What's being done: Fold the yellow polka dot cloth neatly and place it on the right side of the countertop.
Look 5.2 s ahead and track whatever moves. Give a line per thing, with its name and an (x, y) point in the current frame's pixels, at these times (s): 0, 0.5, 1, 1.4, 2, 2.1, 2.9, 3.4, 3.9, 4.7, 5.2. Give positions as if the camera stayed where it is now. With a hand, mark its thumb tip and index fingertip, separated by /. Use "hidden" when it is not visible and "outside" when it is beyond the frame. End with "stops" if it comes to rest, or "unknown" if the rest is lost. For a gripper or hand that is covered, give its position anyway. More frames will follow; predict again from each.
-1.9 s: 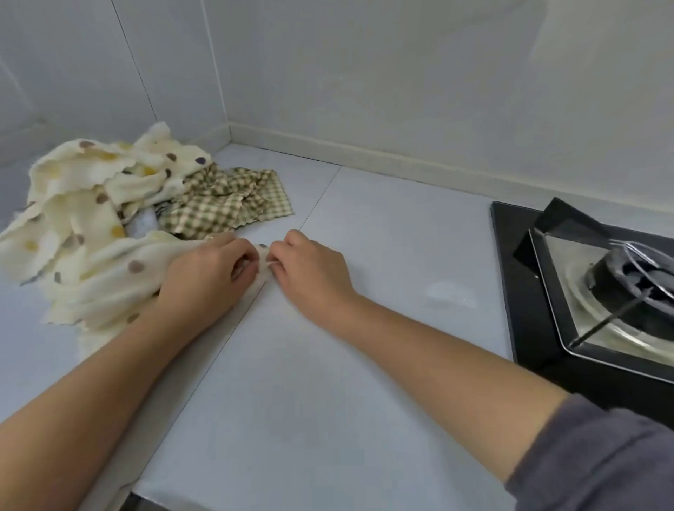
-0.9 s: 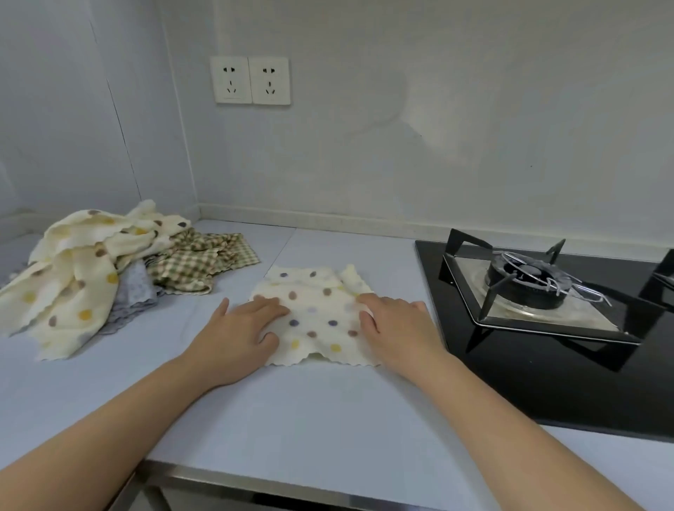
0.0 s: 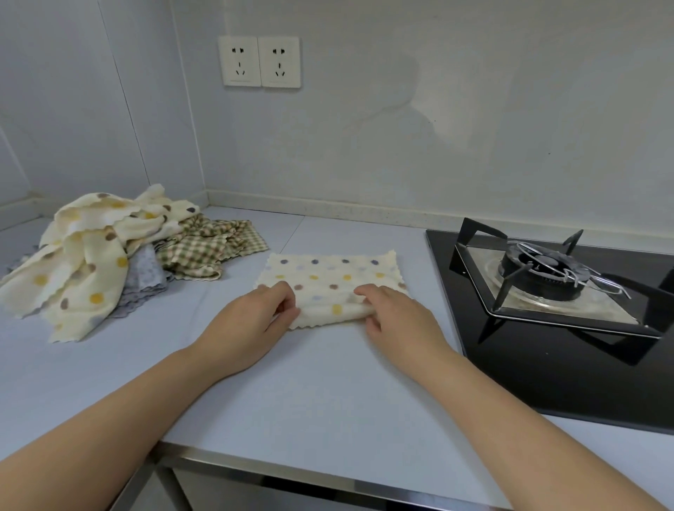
pale yellow polka dot cloth: (332, 288) (333, 285) (324, 289) (324, 291) (324, 320) (324, 320) (326, 320) (324, 316) (311, 317) (301, 313) (307, 323)
left hand: (296, 307)/(288, 312) (268, 314)/(293, 296) (250, 274)/(254, 281) (245, 266)/(248, 287) (253, 282)/(257, 293) (250, 281)/(254, 290) (247, 274)/(240, 280) (255, 274)/(241, 262) (290, 298)/(293, 308) (295, 317)/(290, 322) (261, 309)/(283, 298)
right hand: (372, 311)/(354, 282) (400, 294)/(381, 272) (396, 296)/(380, 281) (390, 283)/(390, 293) (398, 286)/(390, 295) (399, 286)/(388, 295) (405, 284)/(396, 291) (402, 286)/(402, 266) (369, 301)/(351, 299) (355, 332)/(327, 290) (344, 320)/(321, 319)

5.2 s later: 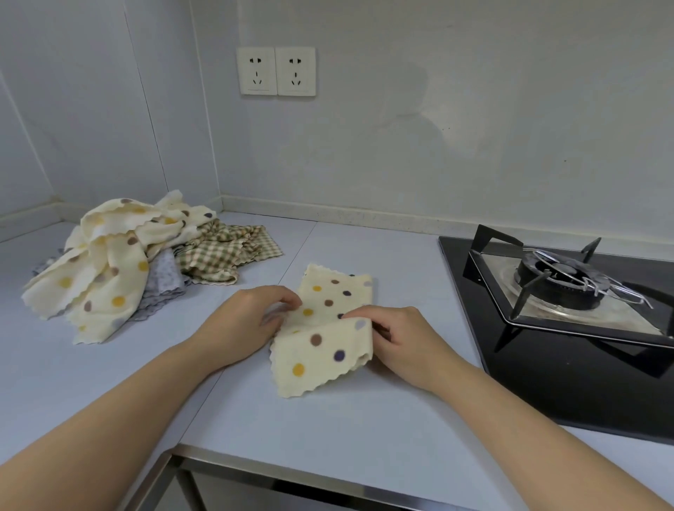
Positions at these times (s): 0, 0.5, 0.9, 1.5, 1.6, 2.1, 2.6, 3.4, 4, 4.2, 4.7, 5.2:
pale yellow polka dot cloth: (324, 329) (341, 322) (343, 324) (351, 325) (343, 316) (349, 304) (379, 327) (369, 349) (357, 335) (359, 336) (375, 326) (357, 319)
left hand: (278, 313)/(300, 303) (291, 323)/(318, 307) (312, 298)/(293, 321) (360, 353)/(352, 332) (345, 339)/(339, 325) (304, 309)/(323, 300) (355, 314)/(344, 307) (336, 361)/(341, 370) (315, 303)/(322, 292) (336, 295)/(322, 293) (340, 292)/(338, 278) (314, 274)/(316, 304)
right hand: (361, 326)/(339, 325) (384, 308)/(369, 321) (380, 309)/(385, 314) (411, 311)/(384, 287) (410, 321)/(382, 286) (371, 308)/(366, 290) (397, 273)/(395, 287) (377, 286)/(385, 306) (380, 289)/(380, 283) (380, 288)/(391, 302) (389, 278)/(408, 261) (391, 280)/(395, 305)

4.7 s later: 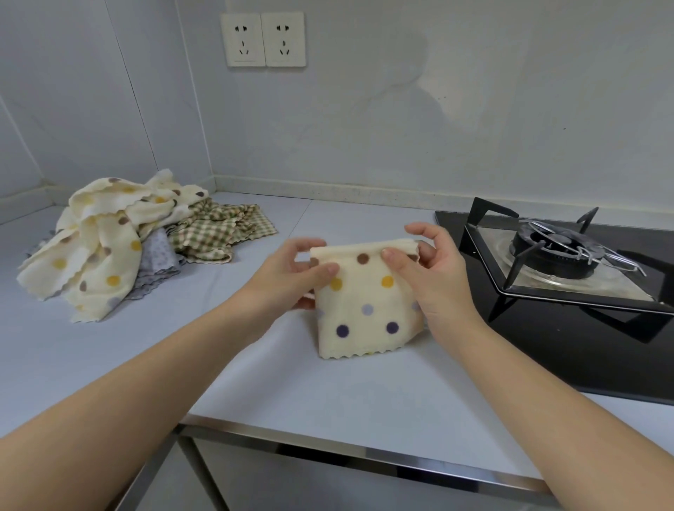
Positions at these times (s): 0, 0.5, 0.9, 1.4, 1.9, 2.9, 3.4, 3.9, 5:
pale yellow polka dot cloth: (368, 298) (351, 292) (347, 302) (370, 287) outside outside outside outside outside
left hand: (332, 265)/(330, 252) (306, 249)/(309, 278) (304, 262)/(306, 281) (336, 241)/(340, 262) (673, 138)/outside outside outside outside outside
right hand: (380, 250)/(400, 233) (384, 253)/(388, 277) (380, 266)/(378, 281) (403, 258)/(398, 268) outside outside outside outside outside

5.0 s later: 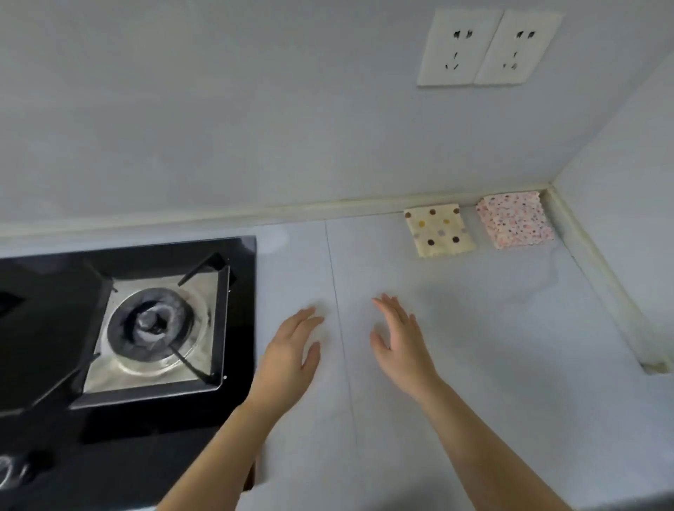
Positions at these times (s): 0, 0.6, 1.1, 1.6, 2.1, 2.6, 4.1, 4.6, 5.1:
left hand: (314, 341)/(321, 317) outside outside outside outside outside outside outside outside
right hand: (373, 332)/(374, 300) outside outside outside outside outside outside outside outside

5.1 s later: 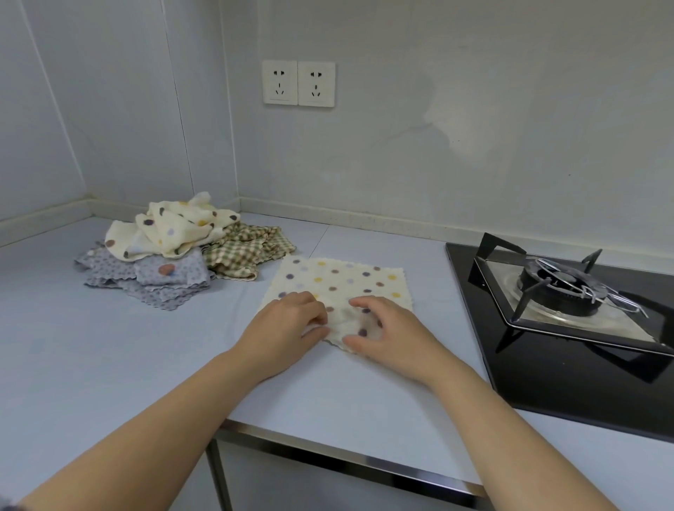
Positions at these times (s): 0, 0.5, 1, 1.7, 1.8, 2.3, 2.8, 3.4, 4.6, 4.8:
pale yellow polka dot cloth: (339, 301) (338, 299) (343, 293) (338, 324) (338, 329) (335, 323) (333, 324) (334, 316) (346, 349) (348, 348)
left hand: (329, 329)/(323, 324) (332, 334)/(323, 315) (281, 296)/(285, 294) (275, 278)/(280, 293) (276, 290)/(278, 301) (266, 281)/(273, 289) (271, 288)/(266, 267) (322, 320)/(310, 293) (295, 309)/(290, 305) (293, 305)/(281, 306)
right hand: (344, 336)/(348, 298) (397, 316)/(376, 290) (405, 309)/(391, 289) (410, 291)/(416, 306) (410, 301)/(425, 312) (414, 298)/(420, 312) (401, 290)/(402, 266) (355, 324)/(342, 304) (411, 301)/(397, 298) (416, 309)/(409, 296)

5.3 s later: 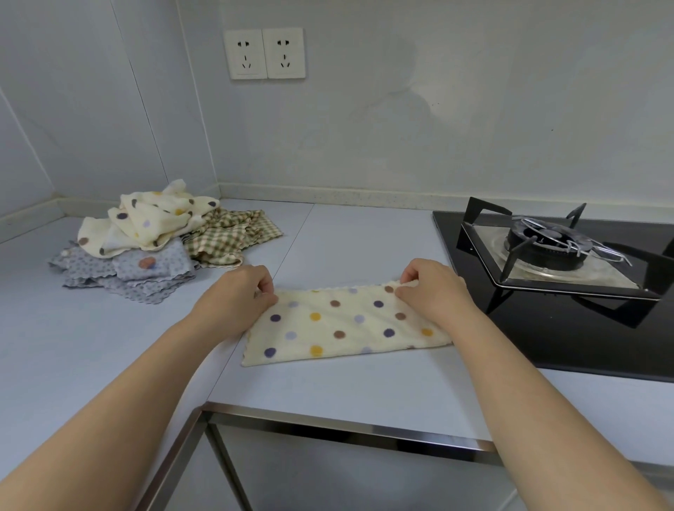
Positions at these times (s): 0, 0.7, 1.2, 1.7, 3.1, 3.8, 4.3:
pale yellow polka dot cloth: (341, 321) (342, 322) (340, 319) (339, 289) (367, 300) stops
left hand: (272, 293)/(267, 296) (279, 295)/(274, 297) (272, 287)/(270, 289) (257, 256)/(260, 262) (301, 310)/(300, 300) (305, 295)/(291, 290) (344, 323)/(342, 286)
right hand: (407, 287)/(402, 285) (398, 287)/(415, 286) (403, 279)/(402, 282) (410, 248)/(405, 246) (355, 290)/(350, 276) (353, 291)/(349, 275) (356, 295)/(355, 272)

